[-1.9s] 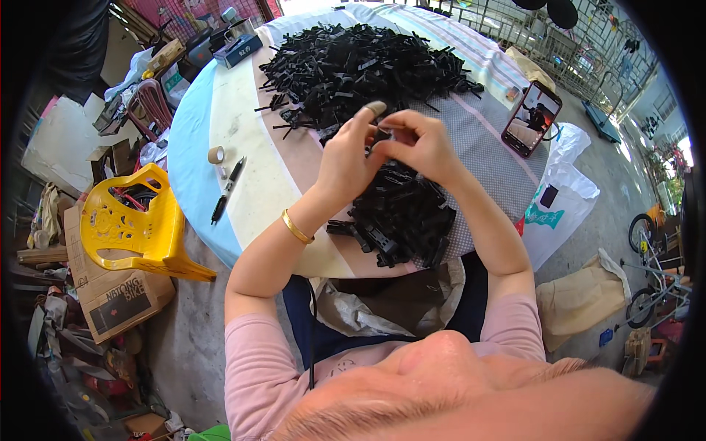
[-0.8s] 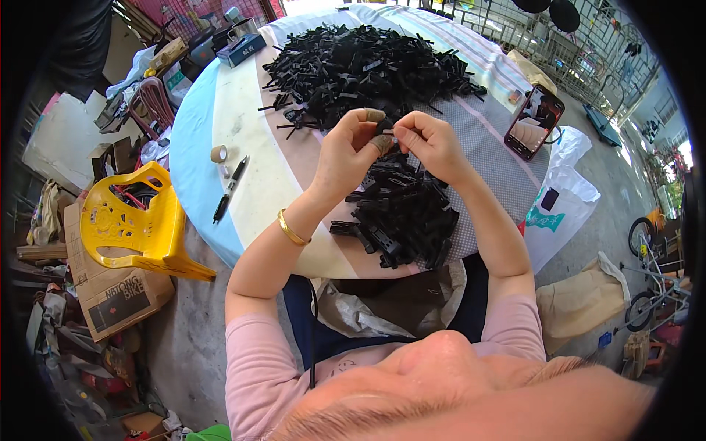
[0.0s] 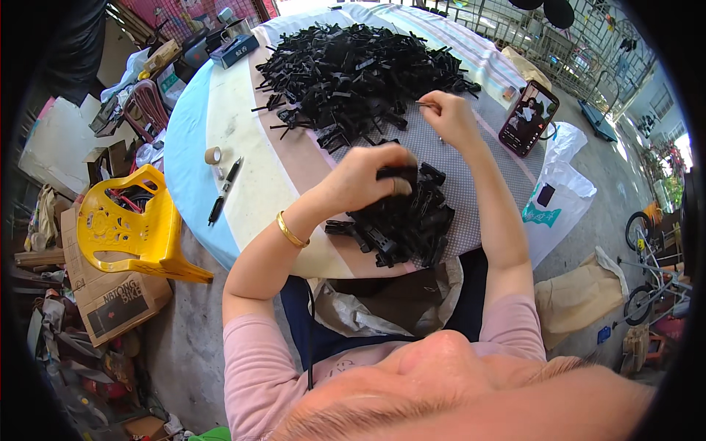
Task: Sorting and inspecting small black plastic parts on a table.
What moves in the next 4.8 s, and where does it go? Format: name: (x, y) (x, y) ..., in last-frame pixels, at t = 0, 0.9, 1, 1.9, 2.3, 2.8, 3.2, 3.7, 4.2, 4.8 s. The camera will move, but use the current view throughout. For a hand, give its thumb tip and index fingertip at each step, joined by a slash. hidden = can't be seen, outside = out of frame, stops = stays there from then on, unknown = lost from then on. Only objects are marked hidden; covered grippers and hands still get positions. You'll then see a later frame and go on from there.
thin metal pin tool: (426, 104) hidden hidden (379, 132) (387, 132) (418, 127) (414, 133) (382, 128) (388, 132) (380, 129)
small black plastic part: hidden (367, 146) (369, 148) (368, 135) (375, 140) (400, 145) (393, 151) (376, 124) (375, 131) hidden
left hand: (402, 182)/(406, 159) (356, 134)/(380, 128) (360, 144)/(378, 128) (380, 142)/(368, 132) (379, 149)/(372, 109) (374, 165)/(383, 128) (380, 152)/(389, 147) (378, 135)/(374, 121) (376, 140)/(371, 128) (388, 184)/(395, 165)
right hand: (416, 108)/(417, 103) (382, 147)/(370, 128) (383, 149)/(371, 128) (381, 134)/(372, 138) (376, 145)/(382, 133) (410, 135)/(404, 130) (403, 147)/(397, 141) (389, 132)/(388, 132) (388, 136)/(385, 138) (379, 131)/(381, 124)

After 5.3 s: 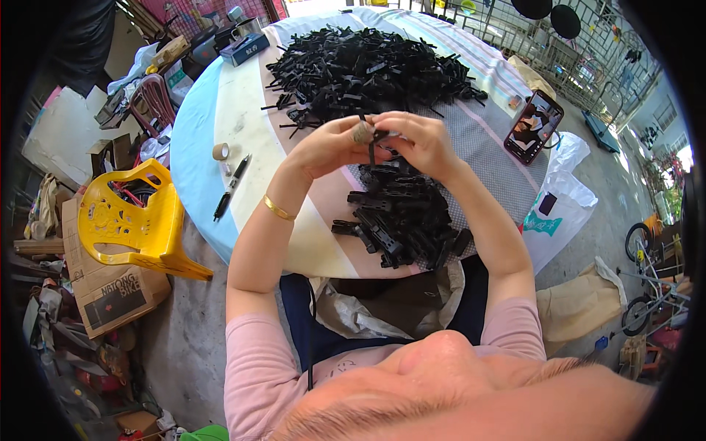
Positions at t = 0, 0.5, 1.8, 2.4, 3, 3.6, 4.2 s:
thin metal pin tool: (388, 128) (387, 122) (400, 134) (395, 128) (419, 117) (434, 110) (393, 133)
small black plastic part: (374, 138) (375, 122) (365, 120) (383, 131) (379, 139) hidden hidden
left hand: (364, 122)/(377, 120) (379, 134)/(374, 102) (356, 113)/(365, 104) (394, 146)/(389, 122) (387, 146)/(381, 128) (409, 178)/(413, 161) (361, 114)/(373, 101)
right hand: (388, 137)/(381, 123) (394, 126)/(389, 128) (389, 143)/(393, 130) (396, 129)/(395, 132) (394, 132)/(388, 141) (438, 115)/(432, 106) (386, 136)/(385, 127)

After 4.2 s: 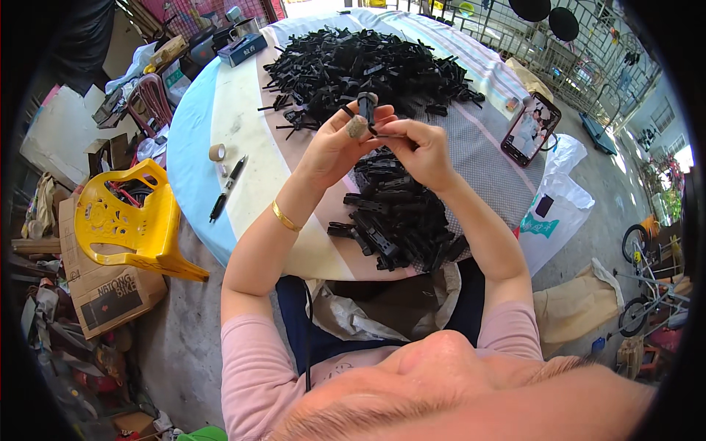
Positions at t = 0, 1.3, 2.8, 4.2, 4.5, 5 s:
thin metal pin tool: (390, 136) (396, 128) (410, 120) (407, 134) (395, 127) (387, 135)
small black plastic part: hidden hidden hidden (382, 137) (375, 122) (375, 135)
left hand: (358, 116)/(370, 103) (365, 121)/(367, 111) (382, 162)/(387, 122) (374, 140)/(379, 135) (375, 133)/(376, 125) (376, 140)/(375, 126)
right hand: (383, 139)/(382, 129) (388, 134)/(389, 130) (403, 127)/(402, 125) (392, 140)/(386, 124) (402, 128)/(400, 129) (389, 137)/(386, 141)

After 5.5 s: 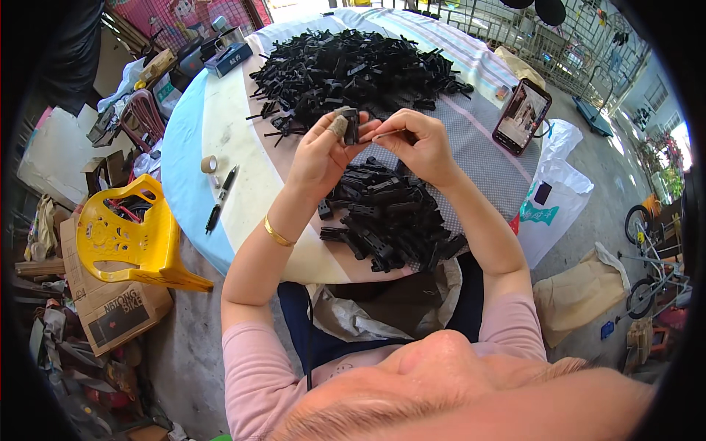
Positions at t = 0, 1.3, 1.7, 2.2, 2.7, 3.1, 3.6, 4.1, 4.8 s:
thin metal pin tool: (389, 132) (376, 126) (378, 126) (381, 125) (384, 124) (371, 132) (372, 131) (391, 131) (375, 136)
small black plastic part: hidden hidden (388, 119) (370, 143) (354, 123) (364, 129) (362, 123) (374, 146) (363, 133)
left hand: (337, 119)/(352, 107) (374, 148)/(362, 120) (393, 174)/(395, 164) (352, 130)/(372, 129) (360, 138)/(356, 117) (363, 141)/(363, 128) (366, 129)/(361, 113) (369, 146)/(372, 120) (373, 145)/(366, 126)
right hand: (376, 140)/(377, 127) (384, 120)/(381, 121) (398, 124)/(394, 115) (379, 142)/(370, 127) (384, 136)/(379, 122) (375, 133)/(373, 139) (374, 130)/(372, 132) (375, 142)/(380, 133) (378, 134)/(371, 140)

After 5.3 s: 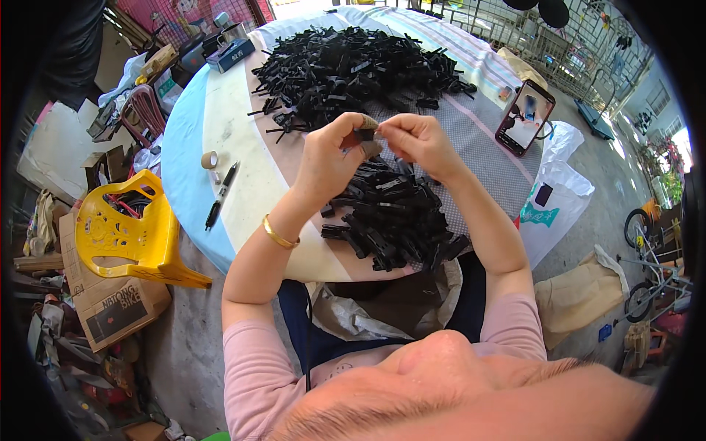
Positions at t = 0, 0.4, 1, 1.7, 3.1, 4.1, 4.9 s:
thin metal pin tool: (378, 131) (382, 130) (385, 126) (391, 121) (378, 131) (379, 133) (393, 123)
small black plastic part: hidden (352, 137) (380, 122) (381, 129) (370, 128) (366, 130) hidden
left hand: (372, 146)/(365, 122) (348, 146)/(351, 133) (365, 136)/(372, 125) (377, 144)/(374, 132) (367, 137)/(366, 122) (377, 143)/(371, 122) (355, 143)/(366, 126)
right hand: (383, 129)/(374, 133) (384, 127)/(384, 127) (387, 119)/(381, 113) (397, 122)/(386, 115) (379, 135)/(376, 137) (381, 132)/(376, 139) (398, 114)/(392, 125)

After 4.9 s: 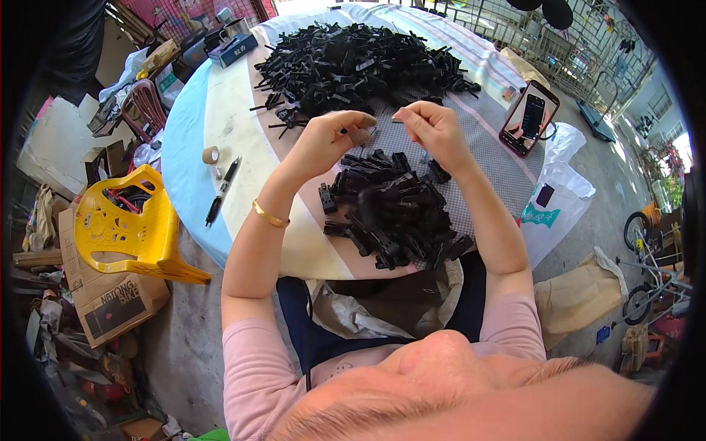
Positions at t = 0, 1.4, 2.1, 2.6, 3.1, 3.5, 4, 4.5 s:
thin metal pin tool: (396, 120) (378, 129) (383, 131) (393, 129) (403, 128) (410, 132) (402, 126) (384, 128)
small black plastic part: hidden (369, 125) (373, 127) (368, 134) (386, 146) (392, 147) (385, 137) (374, 126)
left hand: (358, 140)/(369, 123) (379, 139)/(375, 115) (380, 142)/(382, 116) (379, 140)/(372, 124) (381, 172)/(382, 108) (384, 154)/(387, 143) (385, 151)/(386, 146) (377, 137)/(373, 124)
right hand: (402, 111)/(395, 122) (383, 129)/(375, 135) (385, 135)/(378, 135) (384, 131)/(376, 137) (389, 139)/(389, 130) (397, 146)/(391, 131) (390, 143)/(382, 132) (388, 129)/(386, 135)

